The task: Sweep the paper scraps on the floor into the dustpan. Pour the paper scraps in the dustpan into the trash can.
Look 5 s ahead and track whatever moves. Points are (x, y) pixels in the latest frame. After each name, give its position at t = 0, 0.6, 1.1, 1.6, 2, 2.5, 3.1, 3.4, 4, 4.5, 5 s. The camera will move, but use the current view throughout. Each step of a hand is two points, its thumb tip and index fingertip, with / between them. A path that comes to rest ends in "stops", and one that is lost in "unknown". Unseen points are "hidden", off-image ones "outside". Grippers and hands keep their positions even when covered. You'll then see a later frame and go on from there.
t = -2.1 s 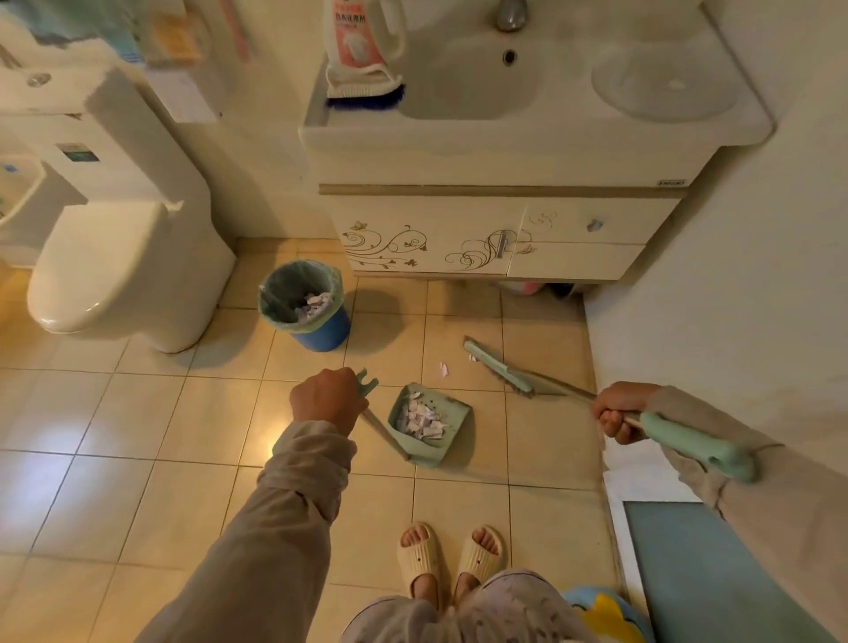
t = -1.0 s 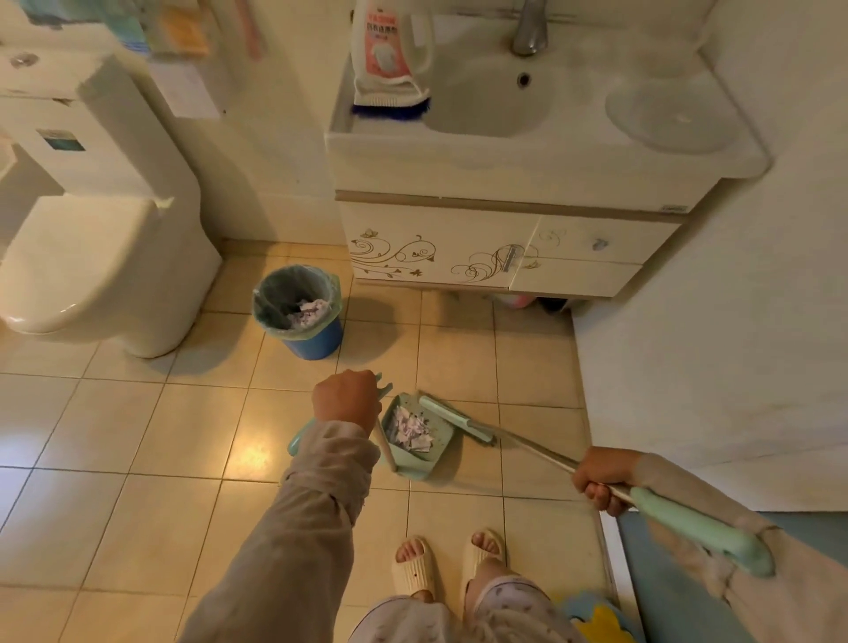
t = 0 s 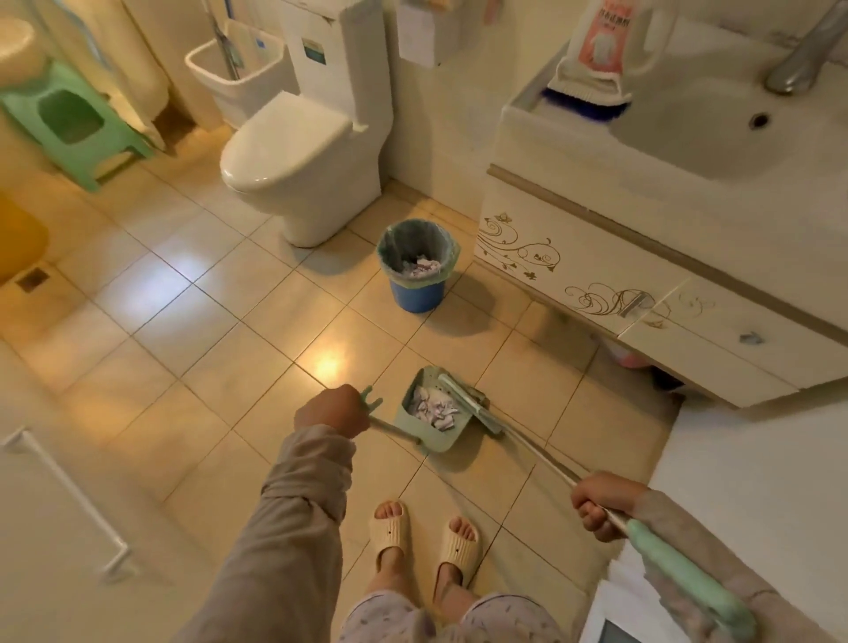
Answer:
green broom with metal shaft: (541, 455) (454, 423) (412, 422) (408, 396) (425, 411) (418, 409) (425, 413) (428, 415) (431, 407) stops
green long-handled dustpan: (435, 411) (337, 399) (257, 343) (249, 225) (319, 209) (338, 214) (357, 223) (358, 221) (367, 219) (365, 208) (368, 218)
pile of white paper scraps: (433, 407) (366, 391) (319, 344) (312, 233) (370, 227) (392, 242) (405, 253) (399, 252) (400, 255) (395, 249) (402, 259)
left hand: (365, 414)/(353, 411) (281, 441)/(285, 440) (192, 404)/(194, 402) (203, 337)/(198, 330) (254, 324)/(261, 299) (266, 334)/(275, 307) (251, 323)/(271, 291) (263, 281)/(266, 263) (280, 315)/(295, 286) (270, 269)/(292, 243) (284, 312)/(311, 288)
right hand: (582, 506)/(584, 498) (473, 467)/(469, 461) (422, 464)/(417, 462) (411, 395)/(405, 398) (430, 423)/(432, 421) (422, 426)/(424, 425) (429, 429)/(430, 429) (436, 427)/(435, 427) stops

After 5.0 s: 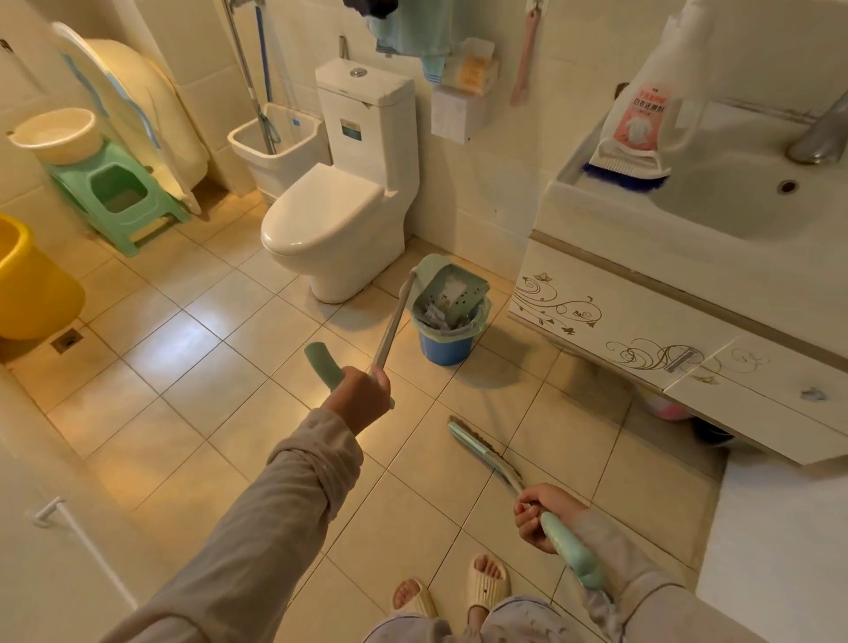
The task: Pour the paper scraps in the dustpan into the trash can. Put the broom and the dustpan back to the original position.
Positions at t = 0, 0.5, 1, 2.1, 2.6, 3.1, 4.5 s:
green broom with metal shaft: (514, 480) (512, 480) (511, 477) (484, 481) (477, 485) (397, 433) (155, 256)
green long-handled dustpan: (447, 292) (442, 273) (438, 287) (344, 456) (344, 525) (271, 506) (48, 318)
left hand: (367, 385)/(391, 360) (356, 353)/(386, 336) (356, 376)/(384, 361) (277, 463)/(265, 468) (271, 544)/(259, 550) (177, 555)/(174, 554) outside
right hand: (518, 506)/(525, 506) (516, 502)/(522, 500) (515, 503)/(520, 500) (491, 500)/(498, 496) (475, 490)/(476, 495) (404, 443)/(397, 441) (186, 269)/(178, 253)

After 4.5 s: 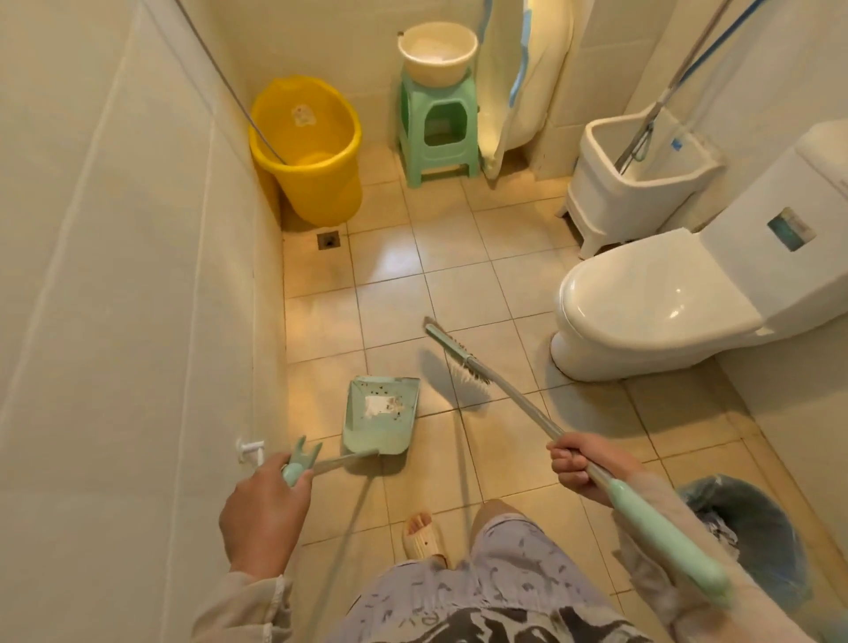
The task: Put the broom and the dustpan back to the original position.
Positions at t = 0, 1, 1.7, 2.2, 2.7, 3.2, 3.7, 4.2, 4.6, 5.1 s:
green broom with metal shaft: (525, 404) (495, 152) (496, 137) (555, 66) (596, 66) (612, 69) (670, 60) (713, 83) (741, 59) (772, 73)
green long-handled dustpan: (379, 416) (398, 155) (460, 87) (513, 81) (586, 67) (617, 85) (648, 87) (686, 86) (710, 81) (724, 83)
left hand: (305, 462)/(295, 451) (334, 150)/(327, 154) (429, 55)/(430, 57) (517, 51)/(518, 50) (621, 47)/(628, 52) (678, 56)/(678, 66) (729, 50)/(728, 61) (773, 51)/(769, 64) (795, 55)/(793, 66) (800, 63)/(797, 75)
right hand: (548, 445)/(565, 443) (502, 175)/(507, 156) (492, 151)/(498, 135) (553, 61)/(560, 79) (601, 65)/(605, 74) (622, 87)/(624, 54) (693, 73)/(693, 41) (728, 88)/(722, 74) (762, 57)/(765, 55) (797, 70)/(806, 66)

